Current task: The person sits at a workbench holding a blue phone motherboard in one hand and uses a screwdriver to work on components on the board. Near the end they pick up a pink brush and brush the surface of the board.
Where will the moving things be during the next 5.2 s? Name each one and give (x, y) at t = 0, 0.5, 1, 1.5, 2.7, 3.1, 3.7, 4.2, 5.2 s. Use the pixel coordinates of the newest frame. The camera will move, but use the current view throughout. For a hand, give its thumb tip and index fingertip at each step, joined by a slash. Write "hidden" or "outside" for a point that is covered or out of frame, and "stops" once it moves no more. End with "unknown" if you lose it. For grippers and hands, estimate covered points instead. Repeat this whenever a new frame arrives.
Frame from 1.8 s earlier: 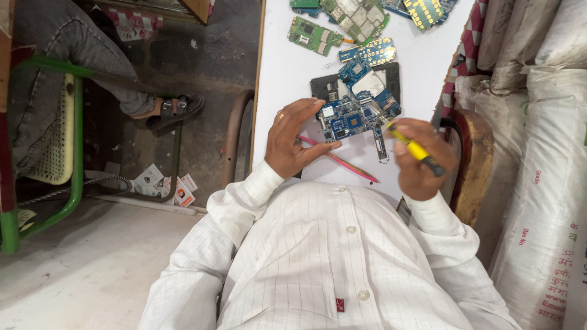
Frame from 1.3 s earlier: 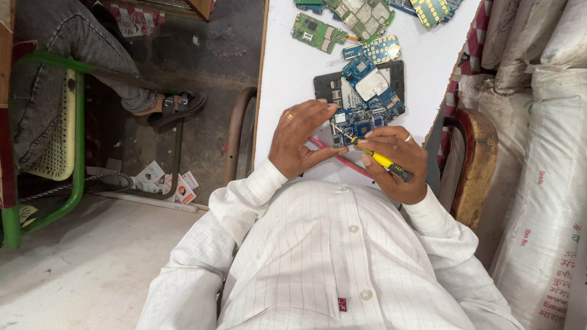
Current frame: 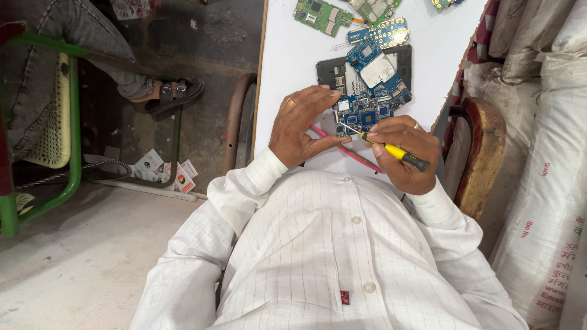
blue phone motherboard: (364, 115) (354, 99) (354, 101) (359, 106) (363, 104) (366, 112) stops
yellow and black screwdriver: (389, 148) (417, 136) (418, 132) (441, 119) (413, 123) (412, 132) stops
narrow blue circuit board with white shield: (377, 71) (377, 71) (377, 71) (377, 71) (370, 66) (350, 78) stops
left hand: (346, 144)/(337, 95) (340, 133)/(320, 81) (341, 134)/(321, 82) (343, 139)/(328, 87) (343, 136)/(327, 80) (331, 114)/(335, 87) (327, 110)/(334, 94) (326, 111)/(334, 97) (353, 148)/(341, 83)
right hand: (377, 143)/(372, 136) (405, 133)/(404, 120) (406, 130)/(409, 115) (431, 113)/(433, 98) (403, 118)/(398, 115) (396, 123)/(394, 129) (395, 125)/(393, 131) (396, 126)/(394, 132) (400, 122)/(394, 128)

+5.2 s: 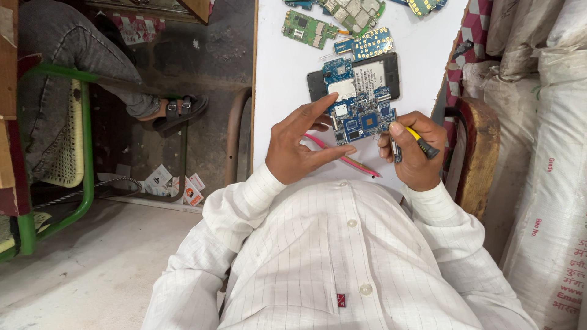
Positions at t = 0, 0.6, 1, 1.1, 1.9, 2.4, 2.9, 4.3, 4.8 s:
blue phone motherboard: (364, 118) (356, 115) (359, 119) (360, 120) (358, 120) (352, 117) (355, 125) (363, 141) (360, 143)
yellow and black screwdriver: (412, 134) (420, 122) (385, 152) (385, 153) (387, 159) (414, 136) (408, 133) (410, 147) (407, 148)
left hand: (351, 154)/(334, 92) (345, 144)/(328, 91) (348, 147)/(332, 96) (348, 149)/(335, 98) (345, 147)/(329, 97) (341, 144)/(323, 94) (343, 151)/(326, 99) (352, 170)/(338, 121) (350, 168)/(337, 125)
right hand: (397, 126)/(392, 132) (416, 130)/(410, 107) (371, 152)/(376, 139) (373, 152)/(376, 139) (376, 154)/(377, 148) (404, 132)/(407, 124) (399, 131)/(392, 125) (394, 146)/(392, 149) (390, 147)/(391, 154)

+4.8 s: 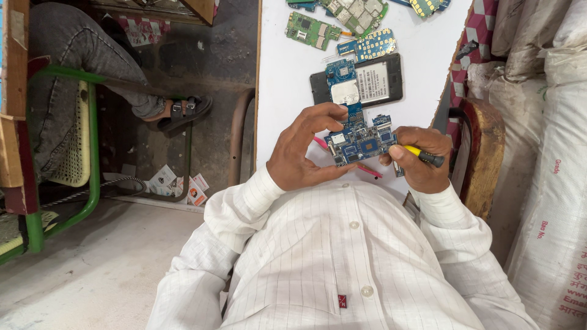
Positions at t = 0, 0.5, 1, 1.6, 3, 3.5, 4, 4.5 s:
blue phone motherboard: (363, 144) (360, 146) (363, 140) (362, 142) (359, 127) (357, 128) (346, 115) (346, 115)
yellow and black screwdriver: (411, 149) (405, 149) (407, 148) (408, 149) (408, 146) (406, 146) (427, 130) (408, 136)
left hand: (353, 168)/(341, 126) (350, 162)/(339, 130) (350, 159)/(334, 121) (350, 165)/(340, 122) (350, 157)/(340, 101) (348, 160)/(336, 101) (339, 147)/(319, 91) (338, 143)/(319, 90)
right hand: (393, 148)/(395, 155) (390, 151)/(386, 148) (390, 148)/(392, 153) (392, 149)/(392, 154) (395, 143)/(385, 145) (390, 143)/(383, 145) (425, 132)/(408, 123) (397, 134)/(395, 120)

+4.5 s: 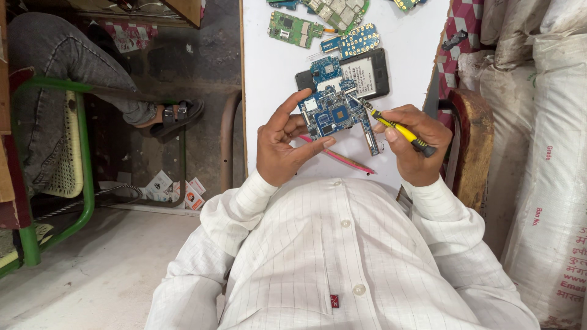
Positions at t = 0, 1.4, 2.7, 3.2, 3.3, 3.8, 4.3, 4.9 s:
blue phone motherboard: (336, 112) (346, 119) (344, 119) (351, 119) (352, 119) (354, 122) stops
yellow and black screwdriver: (399, 130) (379, 150) (394, 133) (400, 134) stops
left hand: (329, 141)/(307, 89) (338, 148)/(321, 96) (334, 146)/(318, 89) (311, 116)/(321, 108) (312, 118)/(321, 112) (316, 123)/(322, 121) (315, 122)/(319, 123) (312, 123)/(317, 124)
right hand: (388, 129)/(385, 114) (366, 150)/(361, 140) (383, 132)/(378, 127) (382, 130)/(382, 132) (384, 130)/(383, 132) (386, 130)/(385, 132) (385, 132)/(385, 133) (383, 133)/(382, 136)

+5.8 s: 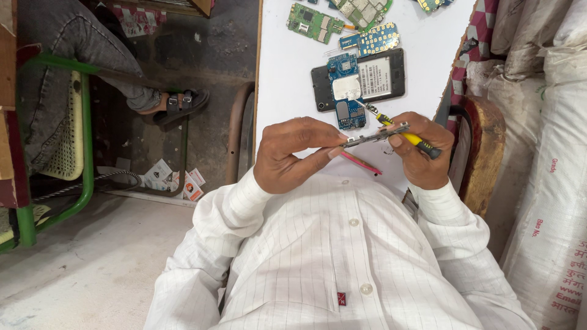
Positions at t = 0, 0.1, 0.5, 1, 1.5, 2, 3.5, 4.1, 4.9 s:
blue phone motherboard: (372, 137) (374, 138) (378, 143) (367, 132) (365, 128) (357, 125) stops
yellow and black screwdriver: (405, 135) (405, 134) (418, 131) (409, 145) (413, 134) (401, 130) stops
left hand: (335, 151)/(341, 141) (336, 154)/(342, 144) (339, 156)/(347, 148) (332, 138)/(337, 118) (347, 172)/(338, 108) (346, 153)/(333, 105) (349, 149)/(334, 96) (349, 150)/(336, 99) (348, 156)/(342, 102)
right hand: (392, 139)/(390, 130) (392, 139)/(390, 130) (407, 142)/(406, 128) (390, 143)/(397, 137) (397, 134)/(395, 134) (389, 129)/(383, 128) stops

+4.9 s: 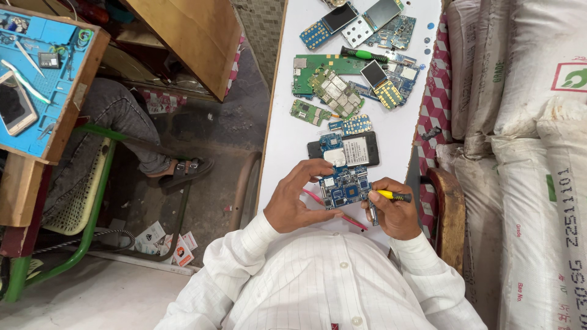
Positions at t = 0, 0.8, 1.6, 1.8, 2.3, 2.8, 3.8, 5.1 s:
left hand: (338, 217)/(332, 171) (336, 210)/(327, 168) (336, 206)/(326, 158) (336, 204)/(326, 158) (336, 205)/(324, 162) (337, 212)/(328, 164) (337, 213)/(328, 169) (337, 206)/(325, 162)

